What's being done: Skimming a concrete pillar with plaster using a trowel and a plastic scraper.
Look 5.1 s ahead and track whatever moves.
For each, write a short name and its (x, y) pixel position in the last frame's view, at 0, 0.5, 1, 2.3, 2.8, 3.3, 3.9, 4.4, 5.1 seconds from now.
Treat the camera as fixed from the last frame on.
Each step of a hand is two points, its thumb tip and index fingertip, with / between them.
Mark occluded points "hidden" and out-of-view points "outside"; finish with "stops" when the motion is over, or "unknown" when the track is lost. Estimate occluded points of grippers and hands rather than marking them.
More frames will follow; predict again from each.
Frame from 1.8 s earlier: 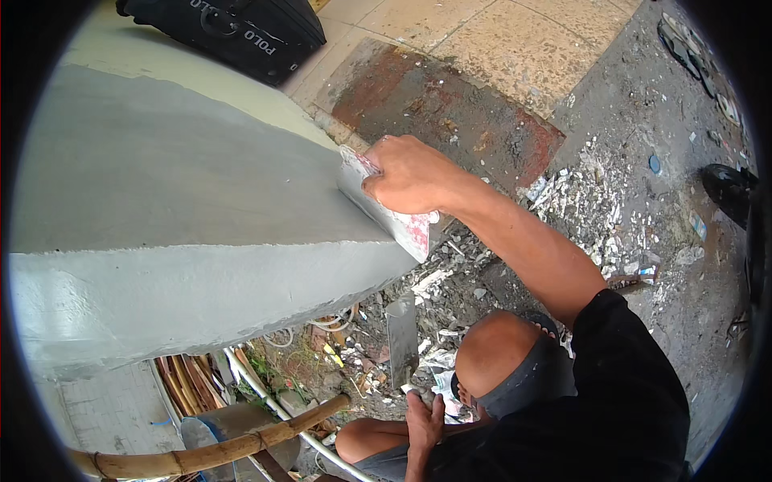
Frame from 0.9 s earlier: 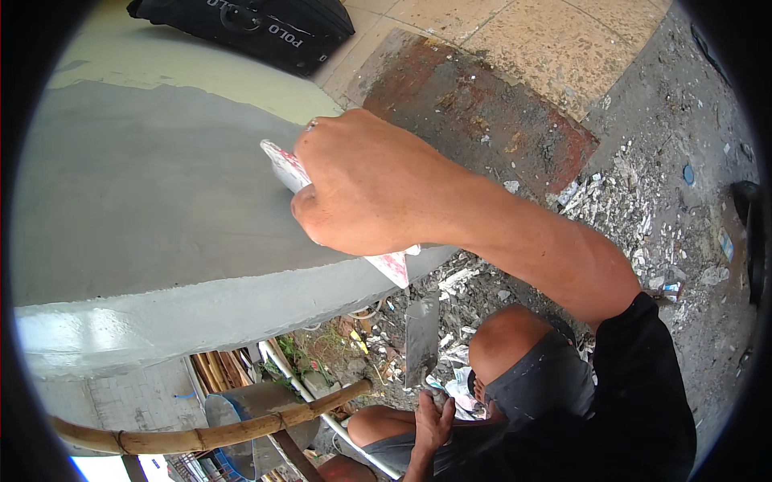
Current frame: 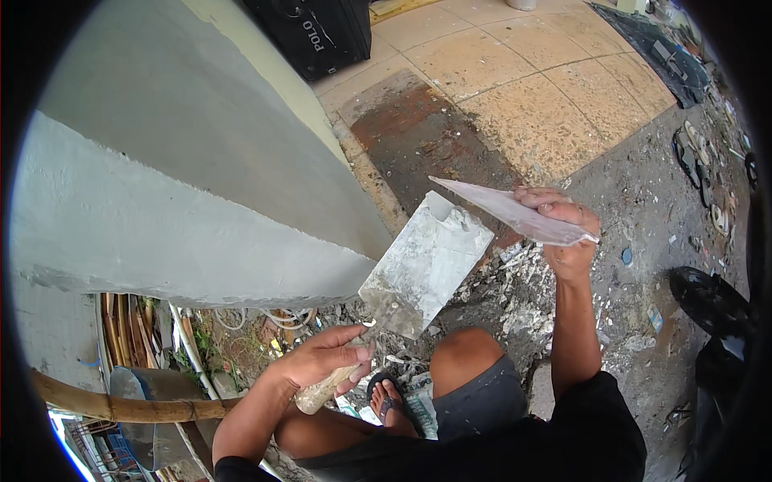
pink plastic scraper: (513, 212) (545, 229) (577, 287) (418, 295) (423, 278) (413, 280) (388, 295) (412, 278) (390, 284)
metal trowel with wooden handle: (420, 270) (457, 284) (480, 298) (179, 339) (207, 322) (213, 322) stops
left hand: (365, 351)/(370, 358) (381, 365)/(383, 364) (413, 349)/(412, 353) (226, 414)/(228, 398) (230, 388)/(239, 378) (233, 388)/(242, 379) stops
right hand: (544, 237)/(539, 214) (576, 269)/(566, 250) (603, 299)/(611, 260) (416, 304)/(418, 305) (413, 292)/(424, 286) (403, 294)/(417, 283) (386, 313)/(397, 298) (398, 293)/(407, 284) (376, 300)/(390, 291)

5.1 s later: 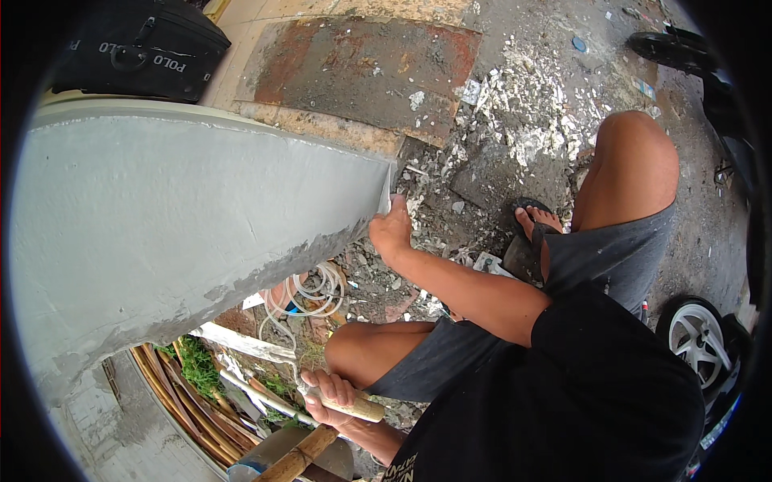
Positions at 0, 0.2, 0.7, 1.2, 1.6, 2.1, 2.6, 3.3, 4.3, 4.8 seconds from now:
pink plastic scraper: (386, 193) (401, 194) (392, 206) (390, 186) (392, 203) (376, 182) (397, 191) (402, 181) (508, 130) (518, 185)
metal trowel with wooden handle: (247, 343) (246, 343) (246, 353) (246, 350) (246, 349) (246, 351) (266, 352) (297, 353) (399, 254) (432, 236)
right hand: (384, 217)/(391, 200) (399, 216)/(406, 199) (394, 223)/(397, 206) (395, 207)/(398, 188) (400, 224)/(398, 205) (389, 207)/(385, 186) (401, 210)/(400, 188) (425, 210)/(414, 175) (546, 147)/(532, 129) (559, 167)/(551, 127)

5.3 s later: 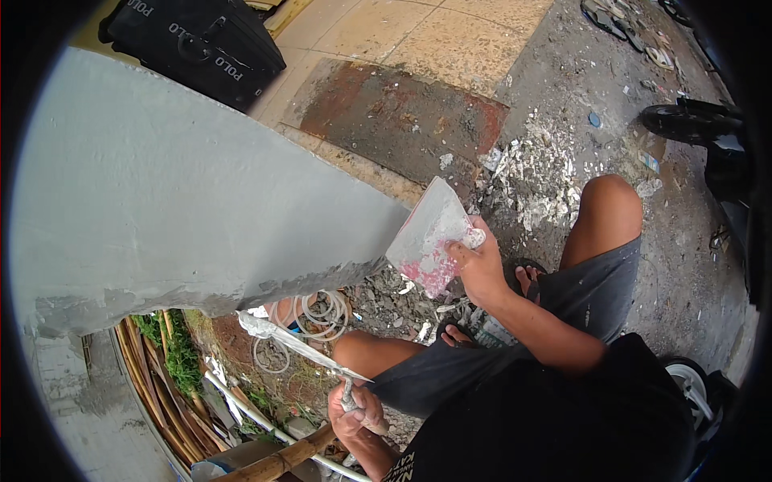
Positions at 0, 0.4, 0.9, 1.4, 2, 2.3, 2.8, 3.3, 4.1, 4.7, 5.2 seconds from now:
pink plastic scraper: (433, 237) (394, 236) (424, 272) (396, 277) (356, 241) (312, 250) (310, 229) (489, 321) (536, 409) (494, 365) (352, 261)
metal trowel with wooden handle: (302, 347) (295, 380) (230, 392) (290, 441) (311, 468) (298, 469) (296, 469) (341, 434) (384, 421) (347, 432) (307, 466)
left hand: (357, 415)/(359, 403) (357, 435)/(357, 423) (283, 434)/(285, 425) (323, 454)/(330, 458) outside outside outside outside outside/(381, 475) outside outside
right hand: (448, 245)/(449, 222) (409, 247)/(406, 224) (452, 275)/(446, 258) (410, 294)/(413, 278) (357, 279)/(368, 235) (315, 318)/(321, 248) (304, 285)/(319, 222) (524, 349)/(509, 315) (581, 349)/(551, 336) (532, 342)/(525, 308) (340, 298)/(361, 253)

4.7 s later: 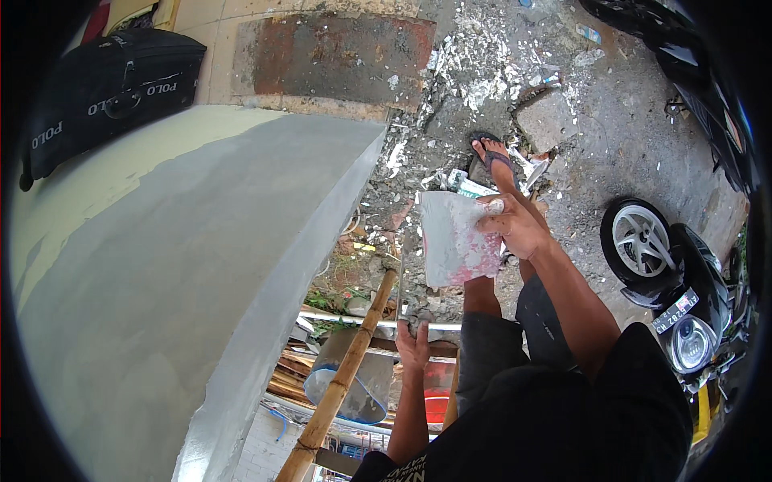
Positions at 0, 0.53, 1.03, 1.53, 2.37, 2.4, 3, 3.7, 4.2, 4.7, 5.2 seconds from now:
pink plastic scraper: (460, 237) (367, 197) (356, 211) (366, 197) (361, 188) (360, 191) (362, 196) (340, 242) (351, 224) (339, 250) (338, 235)
metal trowel with wooden handle: (401, 289) (386, 323) (386, 335) (387, 322) (391, 322) (393, 325) (393, 321) (398, 302) (398, 295) (396, 308) (391, 301)
left hand: (424, 321)/(415, 322) (421, 348)/(419, 349) (419, 349)/(418, 344) (421, 345)/(419, 345) (422, 348)/(422, 346) (423, 347)/(423, 344) (422, 339)/(423, 340) (431, 350)/(428, 344) (431, 351)/(429, 343) (430, 357)/(421, 348) (433, 362)/(422, 350)
right hand: (474, 225)/(470, 203) (369, 220)/(371, 191) (353, 243)/(356, 212) (365, 231)/(366, 199) (366, 207)/(366, 181) (364, 214)/(364, 186) (370, 220)/(367, 192) (346, 277)/(339, 238) (358, 256)/(358, 218) (341, 285)/(341, 246) (338, 275)/(338, 239)

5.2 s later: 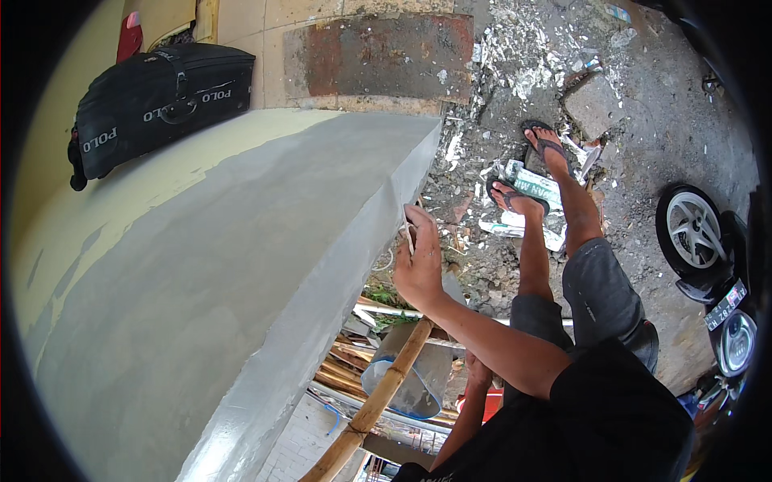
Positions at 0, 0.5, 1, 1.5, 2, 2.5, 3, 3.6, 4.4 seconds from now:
pink plastic scraper: (403, 217) (422, 216) (384, 281) (407, 243) (387, 291) (312, 394) (276, 430) (250, 465) outside
metal trowel with wooden handle: (454, 292) (452, 323) (459, 303) (454, 302) (450, 301) (445, 300) (439, 298) (440, 279) (446, 265)
left hand: (492, 352)/(482, 341) (484, 340)/(482, 338) (483, 344)/(482, 349) (481, 340)/(482, 337) (470, 346)/(469, 343) (473, 339)/(469, 340) (472, 330)/(468, 335) (472, 318)/(468, 323) (486, 319)/(474, 309)
right hand: (403, 255)/(403, 220) (427, 243)/(427, 211) (373, 328)/(366, 290) (406, 282)/(405, 245) (389, 326)/(373, 293) (350, 418)/(317, 412) (316, 450)/(276, 441) (291, 480)/(247, 474) outside

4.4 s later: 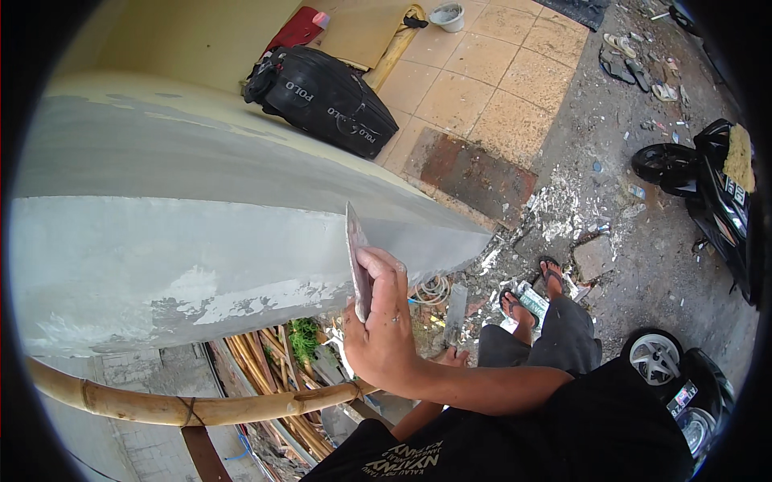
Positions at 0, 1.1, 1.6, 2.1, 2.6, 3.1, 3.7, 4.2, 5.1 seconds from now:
pink plastic scraper: (358, 260) (387, 263) (242, 311) (579, 174) (531, 223) (545, 182) (505, 343) (391, 265) (329, 232)
metal trowel with wooden handle: (456, 313) (448, 315) (470, 298) (488, 257) (507, 286) (421, 291) (435, 303) (430, 336) hidden
left hand: (469, 361)/(462, 352) (454, 357)/(454, 351) (474, 346)/(465, 345) (503, 308)/(503, 318) (505, 347)/(506, 363) (477, 353)/(475, 350) (457, 352)/(444, 348) (468, 367)/(459, 372) (465, 386)/(453, 387)
right hand: (354, 301)/(364, 250) (379, 295)/(391, 253) (266, 372)/(247, 311) (611, 163)/(596, 142) (572, 233)/(558, 228) (578, 170)/(552, 155) (529, 338)/(505, 296) (403, 301)/(394, 254) (313, 277)/(344, 224)

